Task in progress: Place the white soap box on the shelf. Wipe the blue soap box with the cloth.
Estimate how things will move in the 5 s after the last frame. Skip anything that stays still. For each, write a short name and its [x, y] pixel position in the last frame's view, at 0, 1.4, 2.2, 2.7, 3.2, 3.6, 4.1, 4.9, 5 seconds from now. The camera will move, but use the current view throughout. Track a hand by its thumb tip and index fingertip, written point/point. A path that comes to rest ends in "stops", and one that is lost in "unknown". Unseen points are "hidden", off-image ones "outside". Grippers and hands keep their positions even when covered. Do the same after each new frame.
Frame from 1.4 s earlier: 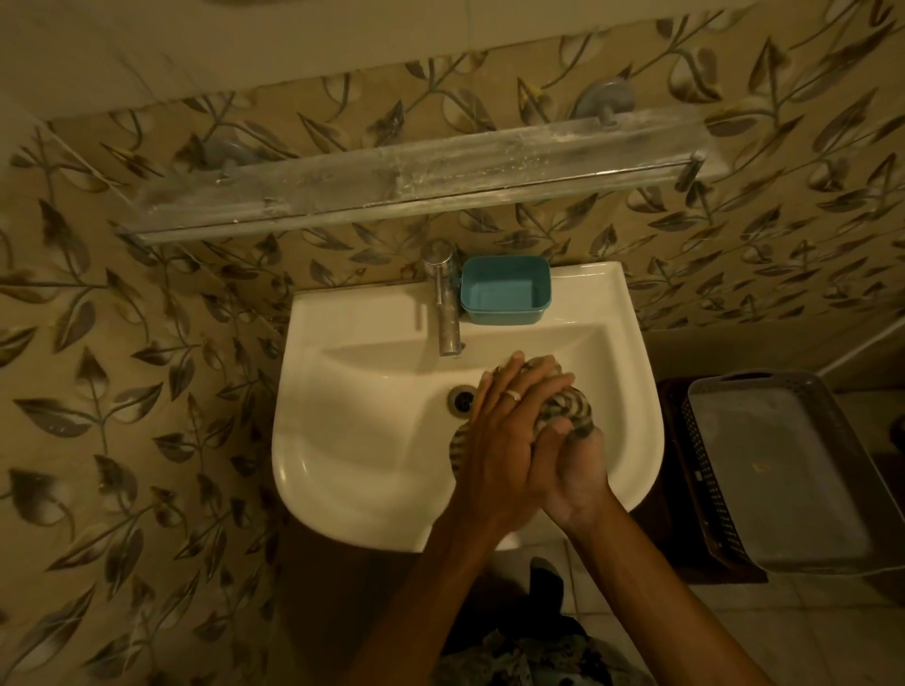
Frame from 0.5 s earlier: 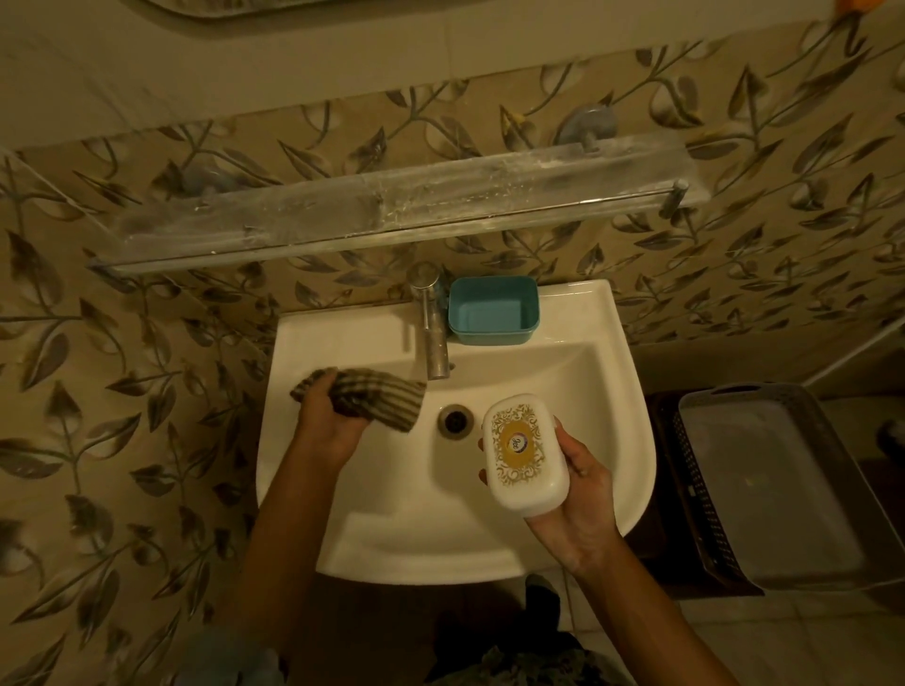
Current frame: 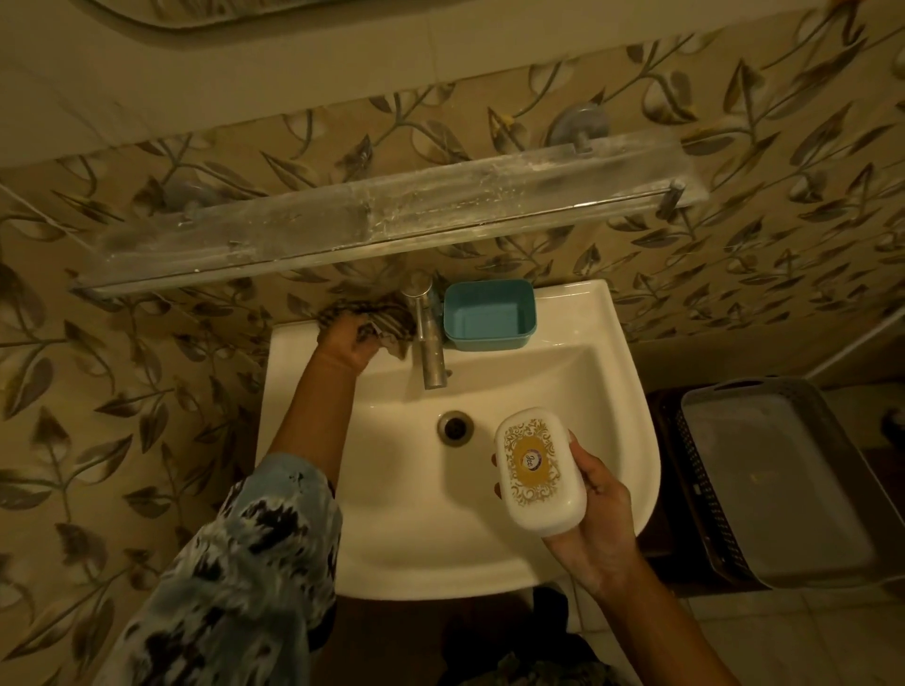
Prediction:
white soap box: [539, 471] [379, 383] [280, 167] [308, 202] [306, 214] stops
left hand: [368, 320]/[369, 311] [358, 400]/[333, 361] [255, 201]/[195, 137] [286, 237]/[250, 183] [283, 250]/[247, 198] [286, 256]/[245, 199] [286, 257]/[248, 202] [338, 425]/[321, 396] [349, 433]/[334, 408]
right hand: [560, 444]/[525, 426] [399, 410]/[421, 329] [310, 196]/[335, 132] [337, 228]/[362, 179] [332, 240]/[358, 192] [335, 238]/[362, 182] [344, 237]/[364, 181] [500, 358]/[504, 317] [507, 353]/[503, 315]

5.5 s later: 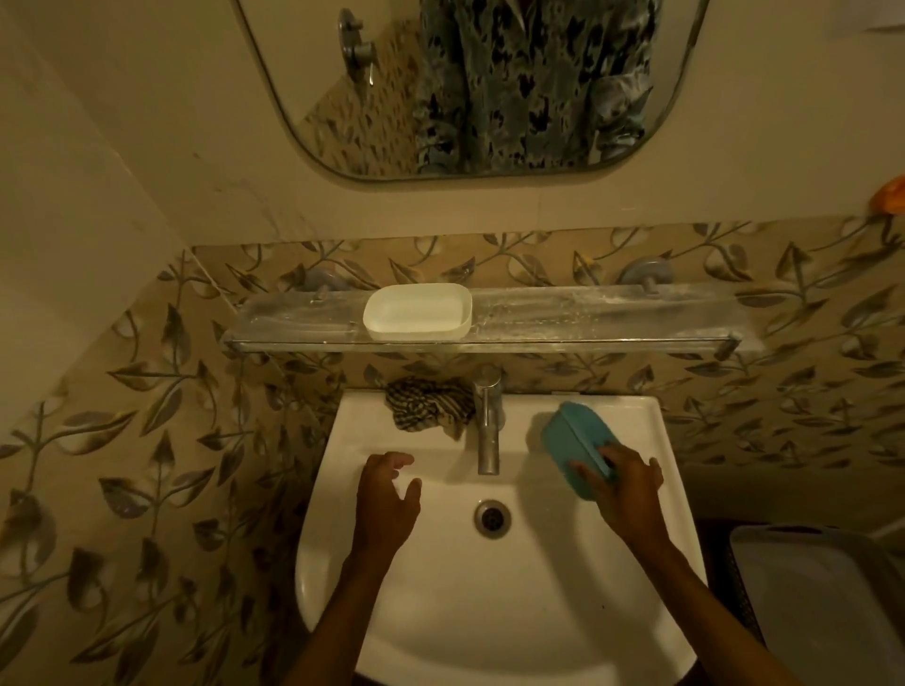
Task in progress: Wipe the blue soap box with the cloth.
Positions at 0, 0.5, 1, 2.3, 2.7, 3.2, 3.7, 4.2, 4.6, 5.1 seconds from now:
striped cloth: [428, 405] [442, 404] [440, 415] [540, 530] [507, 483] [551, 534] [535, 506] [513, 463] [562, 548] [482, 478]
blue soap box: [581, 448] [609, 529] [606, 556] [552, 580] [531, 562] [524, 516] [552, 576] [532, 555] [530, 513] [554, 563]
left hand: [418, 484]/[412, 461] [431, 416]/[432, 386] [426, 428]/[406, 422] [553, 565]/[537, 507] [509, 491]/[501, 466] [550, 560]/[530, 506] [537, 523]/[519, 481] [512, 467]/[501, 452] [565, 583]/[535, 522] [471, 457]/[478, 449]
right hand: [576, 461]/[582, 459] [602, 544]/[609, 522] [643, 564]/[620, 561] [563, 550]/[538, 548] [558, 559]/[536, 577] [568, 555]/[540, 543] [569, 555]/[545, 571] [551, 564]/[544, 588] [570, 562]/[544, 552] [602, 576]/[584, 602]

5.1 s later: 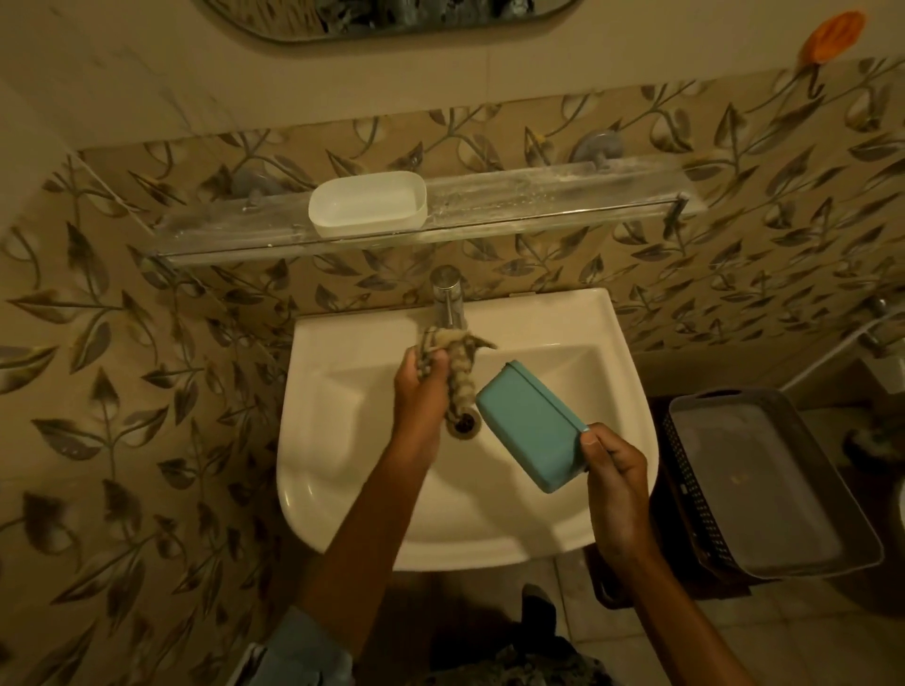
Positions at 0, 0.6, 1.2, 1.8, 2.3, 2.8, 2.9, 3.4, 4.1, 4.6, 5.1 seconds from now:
striped cloth: [454, 371] [464, 438] [464, 403] [569, 400] [557, 394] [584, 414] [579, 410] [523, 401] [524, 411] [520, 408] [575, 435]
blue soap box: [532, 426] [531, 433] [556, 417] [508, 386] [512, 390] [516, 393] [518, 386] [562, 439] [566, 449] [567, 457] [574, 459]
left hand: [442, 351]/[448, 343] [451, 415]/[471, 400] [457, 388]/[456, 372] [572, 439]/[567, 392] [565, 434]/[546, 391] [586, 449]/[572, 405] [577, 441]/[564, 396] [524, 413]/[503, 382] [526, 418]/[507, 386] [518, 416]/[503, 384] [562, 462]/[544, 398]
right hand: [575, 428]/[561, 452] [562, 467]/[561, 425] [603, 388]/[579, 410] [576, 398]/[563, 401] [592, 389]/[569, 415] [575, 409]/[563, 411] [584, 404]/[565, 417] [591, 407]/[583, 440] [598, 418]/[583, 441] [603, 428]/[594, 456] [610, 427]/[584, 458]

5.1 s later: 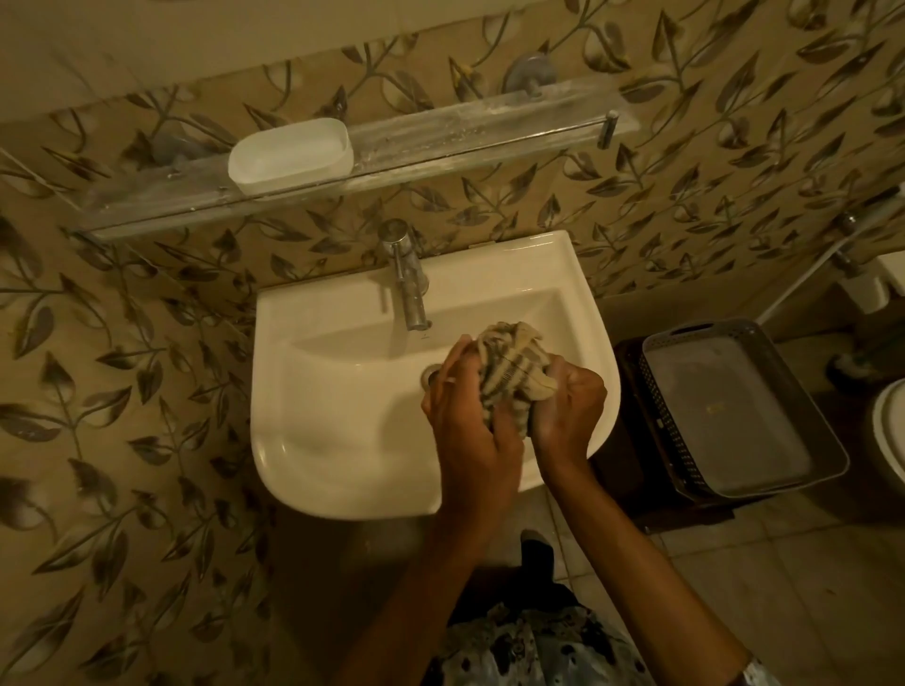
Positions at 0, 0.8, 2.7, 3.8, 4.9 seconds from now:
striped cloth: [512, 368] [454, 402] [554, 395] [405, 346] [442, 370]
blue soap box: [518, 393] [524, 392] [482, 369] [530, 380] [513, 376]
left hand: [502, 395]/[479, 334] [445, 397]/[441, 370] [537, 415]/[533, 373] [396, 350]/[392, 331] [442, 368]/[433, 343]
right hand: [551, 359]/[531, 393] [572, 345]/[526, 347] [573, 375]/[550, 382] [600, 356]/[581, 382] [556, 344]/[525, 347]

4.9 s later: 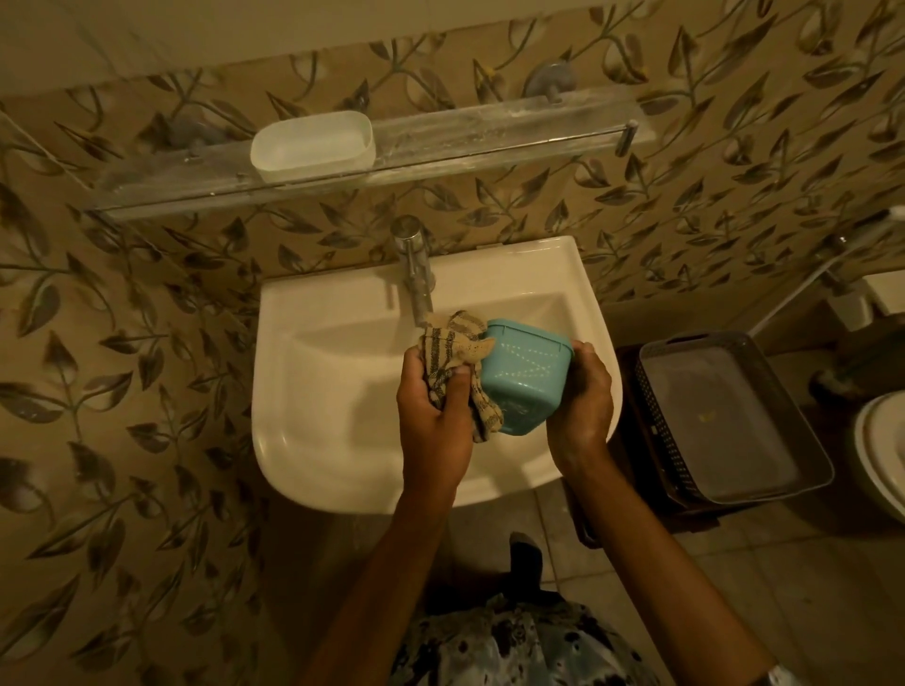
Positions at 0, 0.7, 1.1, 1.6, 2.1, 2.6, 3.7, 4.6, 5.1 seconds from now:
striped cloth: [458, 365] [429, 344] [518, 356] [475, 344] [475, 341] [532, 354] [396, 360] [482, 316] [518, 401]
blue soap box: [525, 375] [521, 382] [546, 391] [527, 379] [523, 384] [522, 410] [508, 409] [510, 388] [527, 359]
left hand: [459, 363]/[450, 338] [429, 347]/[425, 323] [509, 400]/[502, 345] [463, 365]/[449, 324] [449, 369]/[444, 326] [481, 392]/[494, 321] [402, 338]/[394, 323] [490, 322]/[496, 288] [523, 443]/[548, 375]
right hand: [568, 345]/[538, 346] [584, 345]/[540, 365] [571, 336]/[538, 364] [571, 340]/[530, 364] [569, 344]/[543, 383] [541, 353]/[528, 363] [545, 366]/[510, 359] [544, 333]/[501, 332] [573, 334]/[525, 334]

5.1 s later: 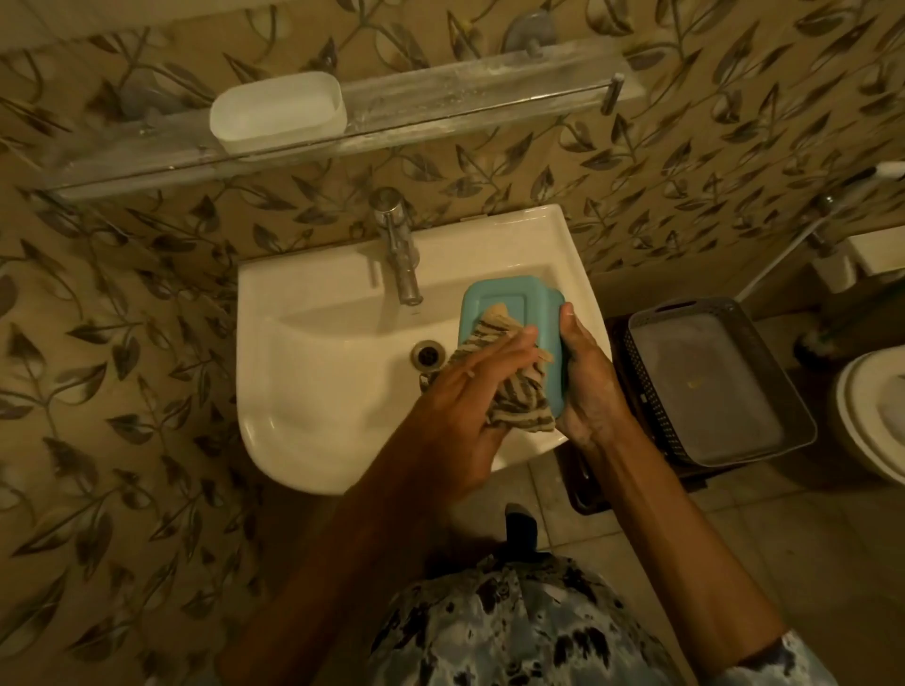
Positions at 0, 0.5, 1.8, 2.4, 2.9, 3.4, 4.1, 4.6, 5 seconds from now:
striped cloth: [506, 375] [505, 336] [482, 341] [485, 360] [493, 380] [489, 323] [471, 323] [473, 406] [436, 416]
blue soap box: [515, 332] [513, 376] [509, 376] [515, 342] [531, 343] [512, 380] [504, 368] [511, 354] [515, 338]
left hand: [513, 417]/[536, 347] [494, 338]/[512, 291] [455, 360]/[480, 310] [477, 396]/[502, 336] [477, 418]/[509, 365] [477, 320]/[497, 291] [462, 324]/[477, 295] [464, 376]/[454, 353] [425, 374]/[444, 380]
right hand: [561, 304]/[512, 307] [535, 308]/[495, 307] [546, 322]/[509, 322] [555, 303]/[519, 301] [587, 313]/[553, 306] [546, 327]/[513, 322] [531, 312]/[499, 318] [547, 312]/[522, 316] [493, 364]/[504, 363]

